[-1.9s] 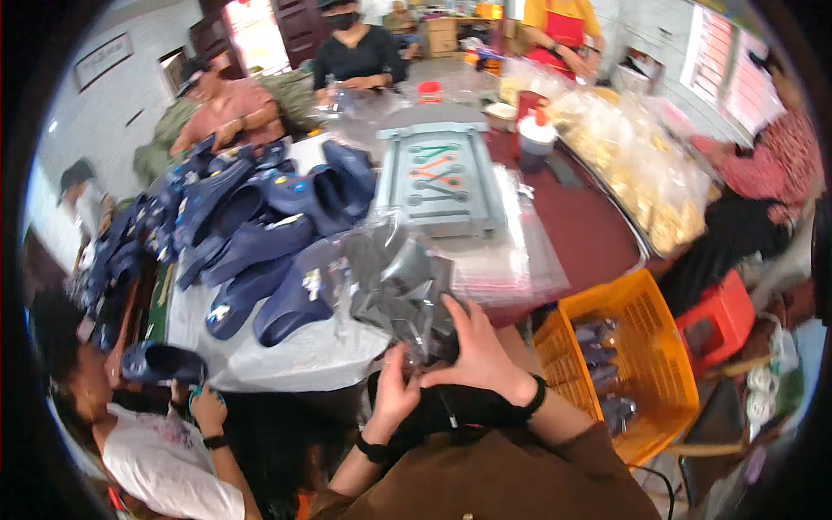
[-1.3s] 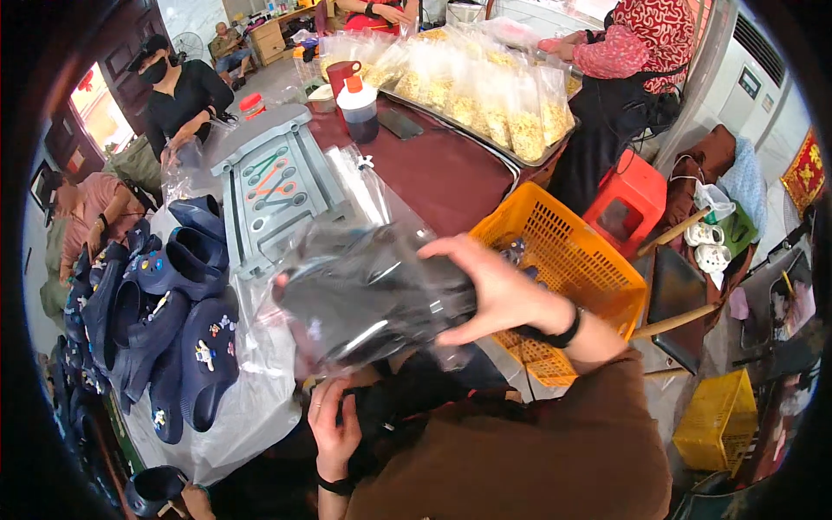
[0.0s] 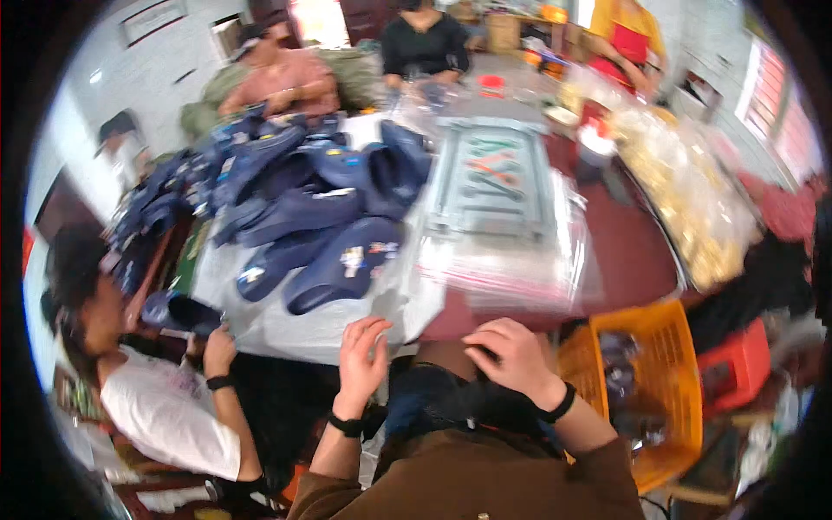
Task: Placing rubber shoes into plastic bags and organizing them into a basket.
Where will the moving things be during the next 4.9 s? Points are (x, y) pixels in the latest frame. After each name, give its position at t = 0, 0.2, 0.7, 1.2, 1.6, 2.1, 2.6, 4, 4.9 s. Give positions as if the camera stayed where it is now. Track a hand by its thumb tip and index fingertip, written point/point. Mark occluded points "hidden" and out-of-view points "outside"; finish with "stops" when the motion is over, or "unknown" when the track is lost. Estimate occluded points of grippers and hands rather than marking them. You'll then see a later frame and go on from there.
gray plastic board with colored pattern: (489, 174) (489, 174) (489, 174) (489, 174) (489, 174) (489, 174) (488, 173) (500, 172) (509, 165)
stack of clear bags with pink strips: (501, 266) (501, 266) (501, 266) (501, 266) (501, 266) (501, 266) (503, 267) (524, 269) (546, 256)
left hand: (380, 341)/(384, 327) (330, 317)/(315, 294) (328, 296)/(311, 266) (479, 325)/(485, 290) (483, 322)/(484, 290) (483, 324)/(485, 301) (431, 235)/(406, 214) (472, 223)/(449, 224) (510, 326)/(501, 282)
right hand: (471, 351)/(472, 342) (475, 330)/(475, 319) (493, 309)/(496, 297) (519, 268)/(522, 266) (533, 261)/(538, 262) (585, 268)/(587, 272) (586, 235)/(593, 239) (574, 212)/(581, 207) (591, 274)/(591, 268)

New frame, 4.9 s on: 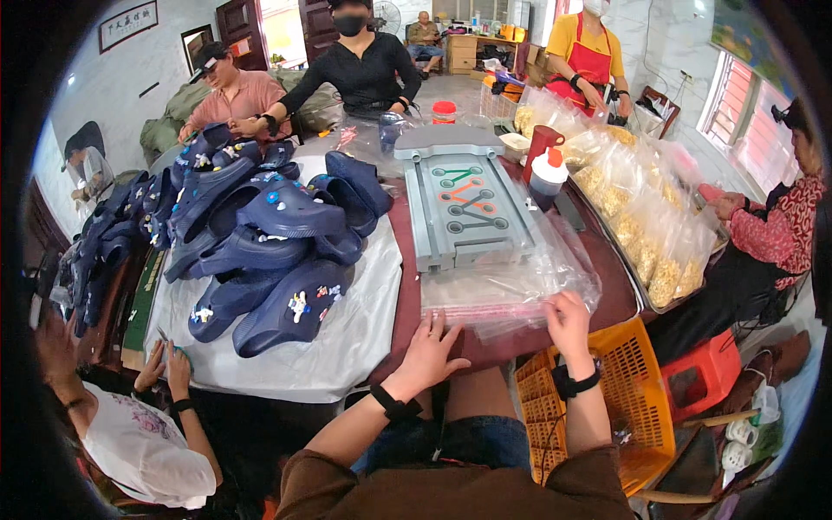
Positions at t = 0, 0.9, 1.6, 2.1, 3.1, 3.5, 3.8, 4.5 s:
clear plastic bag: (520, 286) (387, 285) (395, 295) (401, 296) (399, 293) (389, 283) (373, 284) (364, 290)
navy clog with white charm: (291, 308) (291, 308) (291, 308) (289, 352) (489, 388) (474, 383) (446, 368) (425, 362)
left hand: (468, 361)/(458, 318) (393, 358)/(373, 311) (411, 350)/(412, 320) (409, 351)/(408, 323) (411, 330)/(401, 314) (427, 351)/(426, 308) (414, 350)/(425, 313) (435, 377)/(448, 347)
right hand: (549, 308)/(549, 303) (407, 367)/(390, 352) (286, 342)/(287, 355) (304, 326)/(294, 335) (517, 395)/(496, 380) (491, 375)/(470, 362) (462, 375)/(449, 363) (443, 364)/(432, 352)

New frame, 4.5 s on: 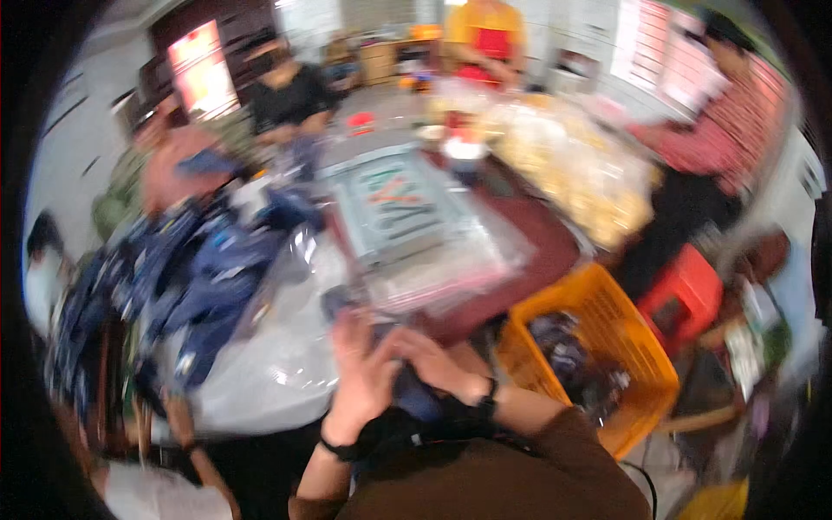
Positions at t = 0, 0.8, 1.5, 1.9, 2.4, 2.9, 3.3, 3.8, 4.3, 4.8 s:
clear plastic bag: (306, 299) (328, 306) (335, 308) (322, 332) (326, 327) (327, 317) (330, 316) (353, 346) (302, 303) (301, 303)
navy clog with white charm: (383, 354) (361, 306) (362, 306) (339, 317) (346, 309) (352, 305) (348, 304) (379, 322) (364, 310) (349, 297)
navy clog with blue flower charm: (230, 250) (230, 250) (230, 250) (230, 250) (230, 250) (230, 250) (229, 244) (268, 274) (380, 311) (380, 317)
left hand: (392, 362)/(395, 331) (408, 369)/(417, 334) (354, 382)/(332, 348) (326, 394)/(310, 371) (331, 391)/(319, 376) (262, 323)/(225, 292) (244, 264)/(232, 235) (200, 312)/(203, 283) (315, 315)/(336, 307) (319, 316)/(331, 303)
right hand: (400, 351)/(387, 343) (402, 384)/(408, 355) (391, 357)/(396, 336) (375, 355)/(382, 336) (381, 347)/(387, 329) (384, 346)/(393, 325) (380, 349)/(388, 327) (383, 336)/(392, 311) (411, 339)/(407, 314) (444, 338)/(411, 358)

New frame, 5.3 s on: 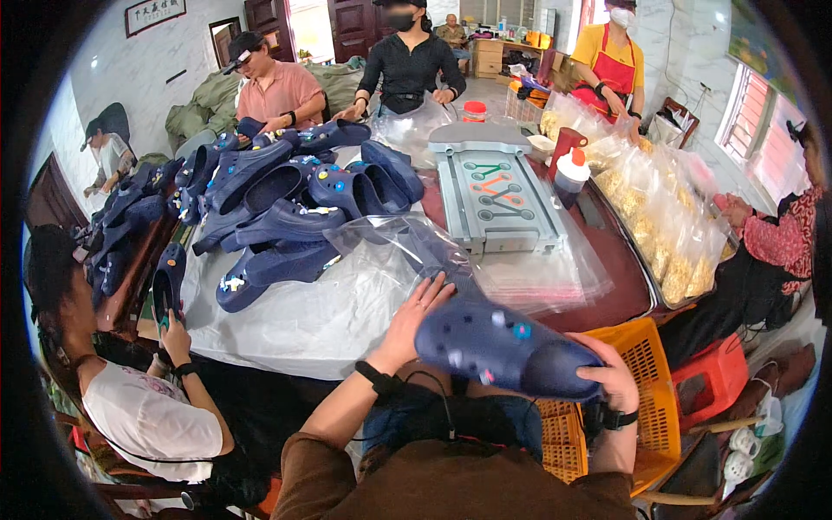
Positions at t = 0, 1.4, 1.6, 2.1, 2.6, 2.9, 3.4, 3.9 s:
navy clog with blue flower charm: (507, 351) (467, 331) (457, 326) (439, 303) (427, 292) (425, 290) (409, 295) (406, 295)
left hand: (446, 328)/(451, 287) (408, 331)/(403, 306) (414, 337)/(419, 314) (429, 343)/(436, 320) (420, 354)/(406, 324) (407, 345)/(377, 316) (414, 353)/(402, 343) (398, 348)/(398, 322)
right hand: (578, 377)/(567, 337) (517, 370)/(517, 336) (506, 368)/(507, 336) (481, 362)/(482, 325) (473, 339)/(475, 302) (474, 337)/(481, 304) (442, 355)/(453, 315) (437, 365)/(442, 309)

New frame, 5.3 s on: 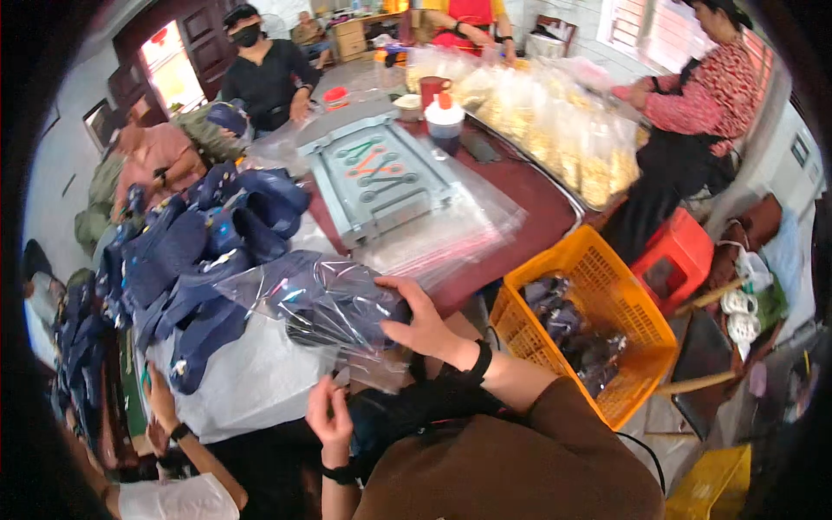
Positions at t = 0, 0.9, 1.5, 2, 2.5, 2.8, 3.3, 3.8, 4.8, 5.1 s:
clear plastic bag: (325, 305) (572, 304) (549, 316) stops
clear plastic bag: hidden hidden hidden hidden hidden hidden hidden (449, 231) (312, 242) (295, 309)
left hand: (339, 389)/(330, 372) (339, 383)/(339, 372) (325, 372)/(324, 362) (269, 323)/(255, 305) (415, 305)/(403, 265) (425, 304)/(410, 269) (424, 303)/(407, 270) (425, 305)/(412, 272) (406, 345)/(374, 289) (320, 350)/(322, 331)
right hand: (386, 326)/(383, 280) (562, 304)/(584, 276) (418, 301)/(416, 296) (415, 281)/(415, 277) (471, 211)/(488, 198) (481, 210)/(486, 206) (476, 211)/(483, 196) (443, 227)/(445, 225) (410, 302)/(398, 288) (355, 369)/(347, 353)

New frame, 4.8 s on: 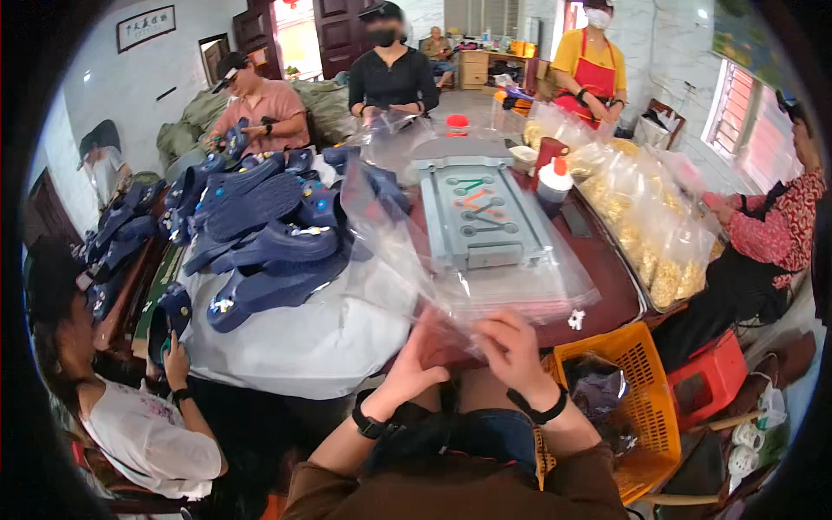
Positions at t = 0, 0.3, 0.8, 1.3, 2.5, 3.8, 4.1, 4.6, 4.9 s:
clear plastic bag: (410, 253) (363, 305) (360, 324) (376, 326) (392, 325) (375, 314) (373, 316) (393, 314) (401, 314)
navy clog with white and yellow charms: (279, 246) (279, 246) (279, 246) (279, 246) (279, 246) (424, 286) (431, 299) (461, 300) (475, 299)
left hand: (458, 373)/(449, 315) (374, 350)/(380, 334) (358, 376)/(361, 372) (355, 390)/(278, 354) (357, 339)/(342, 295) (389, 333)/(400, 329) (398, 341)/(407, 338) (435, 370)/(419, 340) (431, 369)/(426, 349)
right hand: (479, 338)/(475, 322) (401, 378)/(400, 362) (426, 345)/(429, 344) (438, 341)/(436, 334) (447, 355)/(435, 335) (454, 340)/(445, 328) (450, 348)/(460, 329) (484, 342)/(483, 314) (515, 349)/(507, 316)

